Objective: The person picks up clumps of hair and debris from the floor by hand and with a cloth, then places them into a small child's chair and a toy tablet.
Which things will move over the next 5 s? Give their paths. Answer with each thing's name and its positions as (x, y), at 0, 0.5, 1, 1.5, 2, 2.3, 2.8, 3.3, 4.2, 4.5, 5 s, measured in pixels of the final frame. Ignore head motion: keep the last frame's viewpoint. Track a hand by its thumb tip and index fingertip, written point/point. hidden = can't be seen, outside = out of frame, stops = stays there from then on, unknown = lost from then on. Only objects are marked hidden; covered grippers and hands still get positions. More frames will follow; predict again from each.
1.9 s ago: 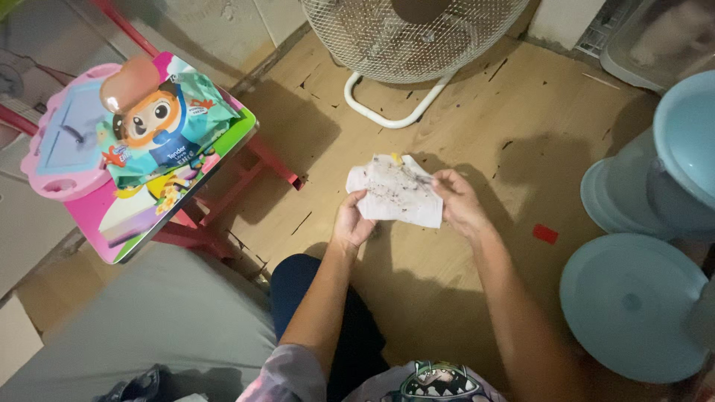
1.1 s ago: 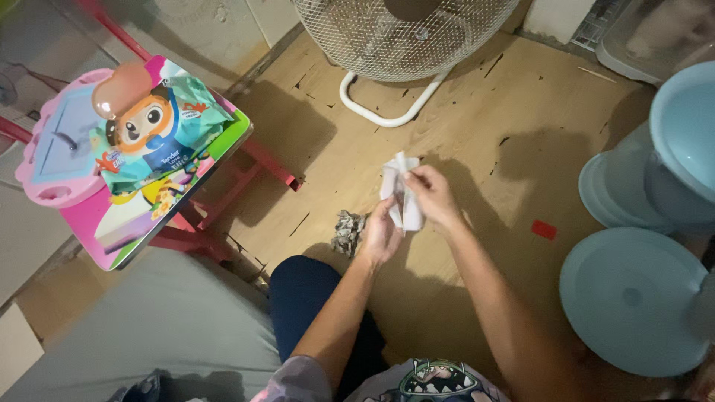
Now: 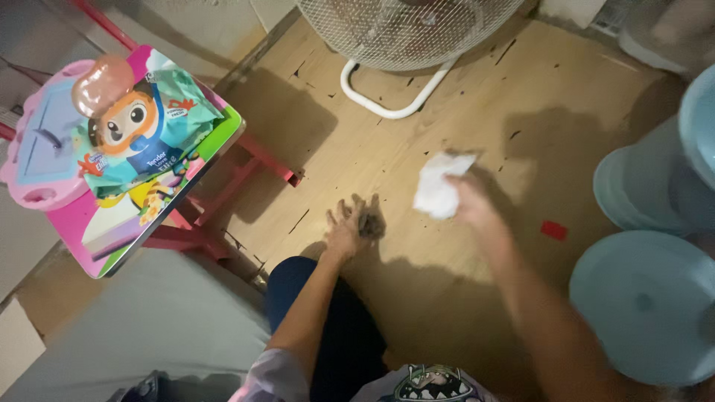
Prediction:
white wet wipe: (440, 185) (502, 165) (423, 150) (385, 185) (426, 136) (417, 146) (373, 165) (424, 201) (415, 232) (416, 236) (488, 197)
crumpled dirty grey wad: (368, 224) (361, 218) (361, 215) (340, 215) (331, 213) (337, 212) (338, 209) (356, 219) (367, 241) stops
left hand: (375, 243)/(361, 201) (379, 232)/(374, 207) (363, 229)/(367, 214) (342, 219)/(338, 209) (328, 212)/(321, 203) (333, 209)/(327, 201) (334, 209)/(331, 199) (354, 217)/(350, 206) (361, 238)/(359, 227) (362, 240)/(362, 229) (364, 241)/(364, 230)
right hand: (443, 176)/(439, 167) (487, 168)/(496, 154) (409, 152)/(414, 138) (386, 199)/(367, 198) (434, 143)/(425, 132) (406, 157)/(408, 134) (382, 175)/(352, 174) (430, 213)/(405, 212) (395, 248)/(391, 235) (427, 257)/(397, 240) (493, 208)/(479, 191)

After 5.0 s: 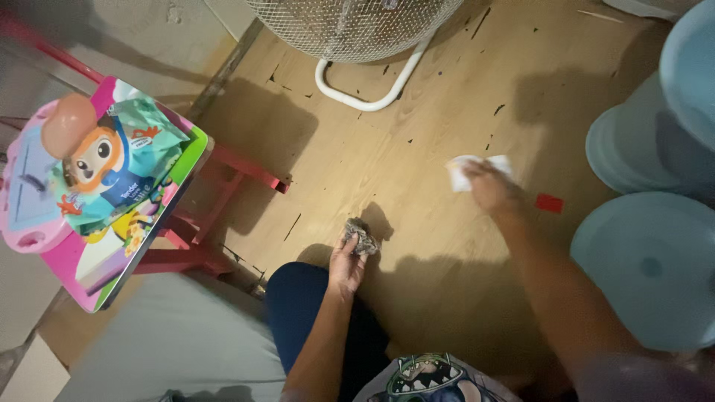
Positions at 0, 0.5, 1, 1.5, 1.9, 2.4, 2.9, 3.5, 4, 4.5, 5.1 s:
white wet wipe: (477, 172) (437, 199) (412, 169) (395, 181) (391, 187) (371, 205) (387, 191) (506, 117) (458, 158) (483, 157) (433, 215)
crumpled dirty grey wad: (360, 238) (363, 232) (362, 221) (369, 218) (359, 221) (357, 214) (357, 208) (342, 213) (342, 213) (346, 210) (355, 219)
left hand: (354, 234)/(354, 224) (357, 230)/(356, 218) (352, 220)/(352, 208) (362, 208)/(364, 194) (359, 212)/(358, 200) (353, 208)/(354, 195) (344, 205)/(352, 194) (329, 211)/(337, 201) (330, 209)/(340, 202) (332, 206)/(343, 200) (343, 215)/(349, 208)
right hand: (482, 182)/(467, 167) (445, 204)/(430, 197) (422, 175)/(406, 161) (412, 182)/(398, 167) (405, 184)/(398, 164) (377, 196)/(377, 195) (389, 186)/(384, 181) (508, 128)/(507, 121) (460, 163)/(451, 153) (494, 168)/(488, 159) (443, 228)/(430, 218)

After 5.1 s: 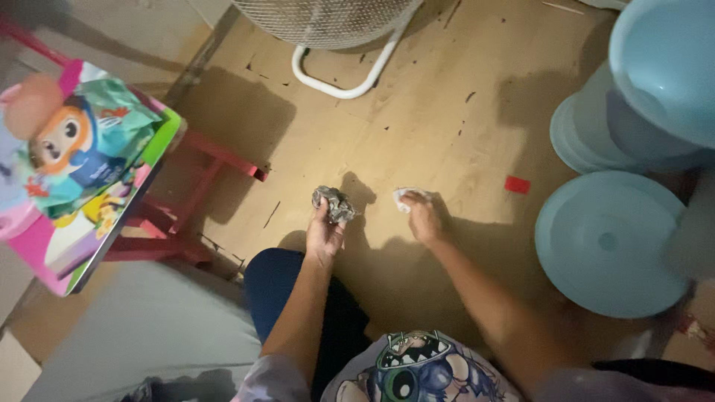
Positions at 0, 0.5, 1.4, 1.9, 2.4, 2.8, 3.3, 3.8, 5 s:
white wet wipe: (409, 199) (440, 154) (403, 169) (387, 194) (402, 197) (423, 164) (370, 159) (363, 169) (451, 148)
crumpled dirty grey wad: (333, 204) (323, 211) (332, 203) (337, 204) (335, 207) (328, 210) (358, 190) (348, 186) (323, 208)
left hand: (321, 201)/(326, 194) (310, 207)/(315, 201) (322, 198)/(326, 190) (327, 201)/(333, 194) (325, 203)/(331, 195) (319, 206)/(324, 197) (346, 184)/(350, 175) (333, 183)/(344, 174) (310, 207)/(321, 199)
right hand: (419, 211)/(406, 202) (438, 167)/(432, 155) (416, 180)/(391, 167) (386, 202)/(380, 199) (405, 197)/(405, 193) (422, 162)/(419, 152) (375, 160)/(369, 144) (376, 177)/(367, 159) (459, 155)/(460, 156)

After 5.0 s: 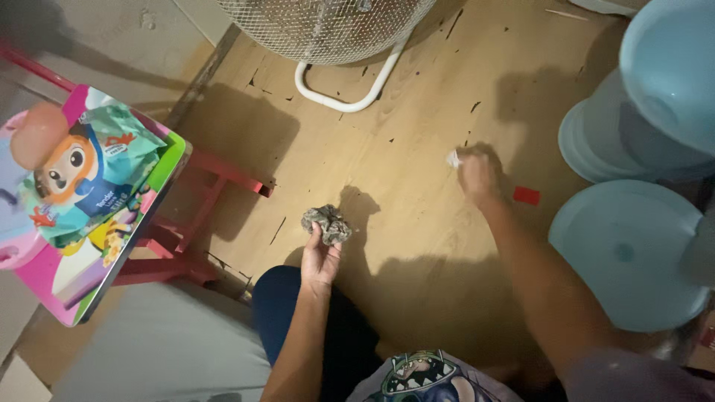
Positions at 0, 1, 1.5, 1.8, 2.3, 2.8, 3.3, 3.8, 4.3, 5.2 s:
white wet wipe: (455, 159) (423, 191) (393, 230) (417, 200) (398, 171) (366, 202) (398, 147) (325, 206) (420, 199) (365, 246)
crumpled dirty grey wad: (326, 224) (323, 225) (321, 227) (320, 222) (332, 222) (323, 219) (298, 210) (300, 209) (305, 214) (305, 222)
left hand: (313, 224)/(324, 214) (310, 224)/(320, 214) (308, 226)/(317, 216) (308, 223)/(317, 213) (319, 220)/(323, 210) (311, 218)/(315, 208) (285, 211)/(286, 201) (289, 208)/(289, 199) (292, 212)/(295, 203) (295, 222)/(296, 212)
right hand: (463, 167)/(464, 166) (437, 194)/(428, 191) (395, 231)/(397, 230) (424, 200)/(422, 199) (405, 171)/(401, 167) (369, 205)/(369, 209) (402, 145)/(398, 140) (329, 213)/(326, 207) (419, 204)/(417, 201) (371, 249)/(365, 248)

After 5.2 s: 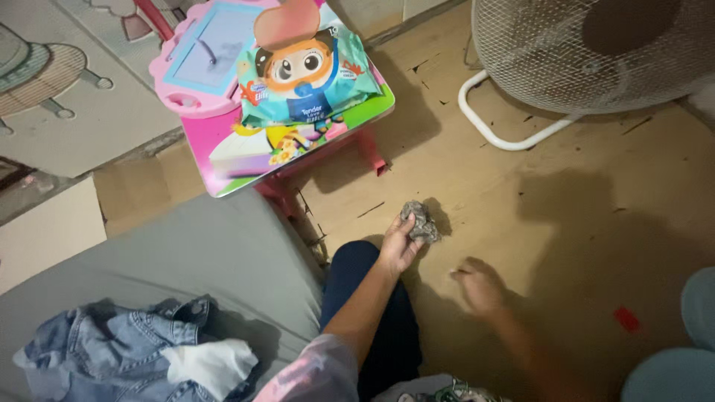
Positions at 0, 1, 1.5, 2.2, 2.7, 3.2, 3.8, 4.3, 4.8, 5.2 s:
white wet wipe: (456, 274) (467, 218) (519, 219) (449, 233) (396, 231) (475, 196) (469, 183) (488, 183) (511, 184) (476, 183)
crumpled dirty grey wad: (419, 221) (462, 231) (519, 231) (449, 233) (396, 235) (484, 210) (477, 204) (493, 204) (514, 193) (496, 188)
small brown and yellow wrapper: hidden hidden hidden hidden (348, 227) (440, 222) (465, 213) (480, 209) (498, 196) (485, 169)
left hand: (411, 215)/(414, 207) (459, 214)/(463, 203) (490, 209)/(519, 214) (348, 228)/(339, 219) (343, 231)/(338, 226) (426, 221)/(428, 211) (458, 218)/(455, 203) (479, 231)/(473, 195) (508, 223)/(497, 190) (370, 161)/(355, 126)
right hand: (461, 280)/(453, 275) (475, 243)/(478, 221) (501, 244)/(525, 216) (447, 245)/(453, 222) (398, 249)/(398, 227) (479, 221)/(485, 201) (478, 212)/(476, 184) (479, 223)/(487, 184) (514, 210)/(522, 183) (493, 192)/(492, 172)

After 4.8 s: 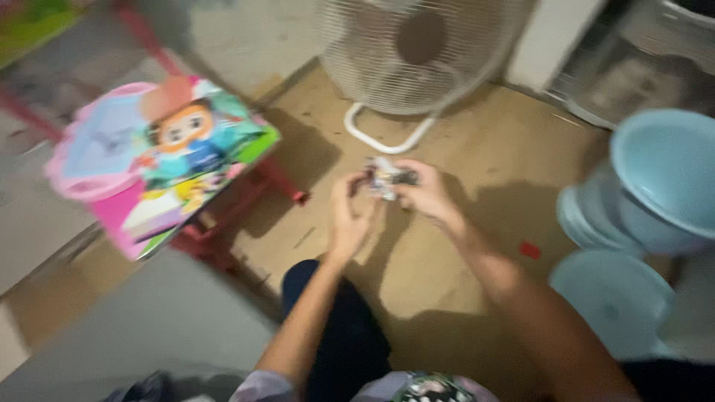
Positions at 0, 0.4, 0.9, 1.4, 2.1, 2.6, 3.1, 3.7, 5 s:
white wet wipe: (385, 171) (349, 177) (327, 180) (279, 171) (263, 119) (229, 112) (201, 118) (190, 116) (190, 116)
crumpled dirty grey wad: (391, 178) (360, 178) (338, 177) (289, 169) (272, 121) (232, 114) (210, 128) (194, 131) (194, 131)
teal wet wipes pack: (195, 136) (195, 136) (219, 144) (207, 159) (220, 158) (181, 199) (167, 188) (174, 197) (179, 189)
pink toy drawing tablet: (106, 142) (106, 142) (106, 142) (106, 142) (106, 142) (106, 142) (106, 142) (106, 142) (124, 161)
small brown and yellow wrapper: (381, 183) (359, 164) (342, 168) (294, 156) (276, 102) hidden hidden hidden hidden
left hand: (382, 196)/(366, 174) (263, 179)/(240, 155) (206, 148)/(162, 126) (214, 168)/(206, 145) (231, 167)/(228, 142) (198, 218)/(187, 188) (216, 191)/(174, 172) (227, 201)/(194, 170) (92, 207)/(96, 203)
right hand: (395, 190)/(394, 168) (368, 178)/(366, 165) (355, 179)/(352, 160) (307, 169)/(306, 154) (291, 117)/(286, 103) (249, 130)/(249, 111) (236, 148)/(217, 109) (218, 127)/(235, 127) (212, 142)/(206, 130)

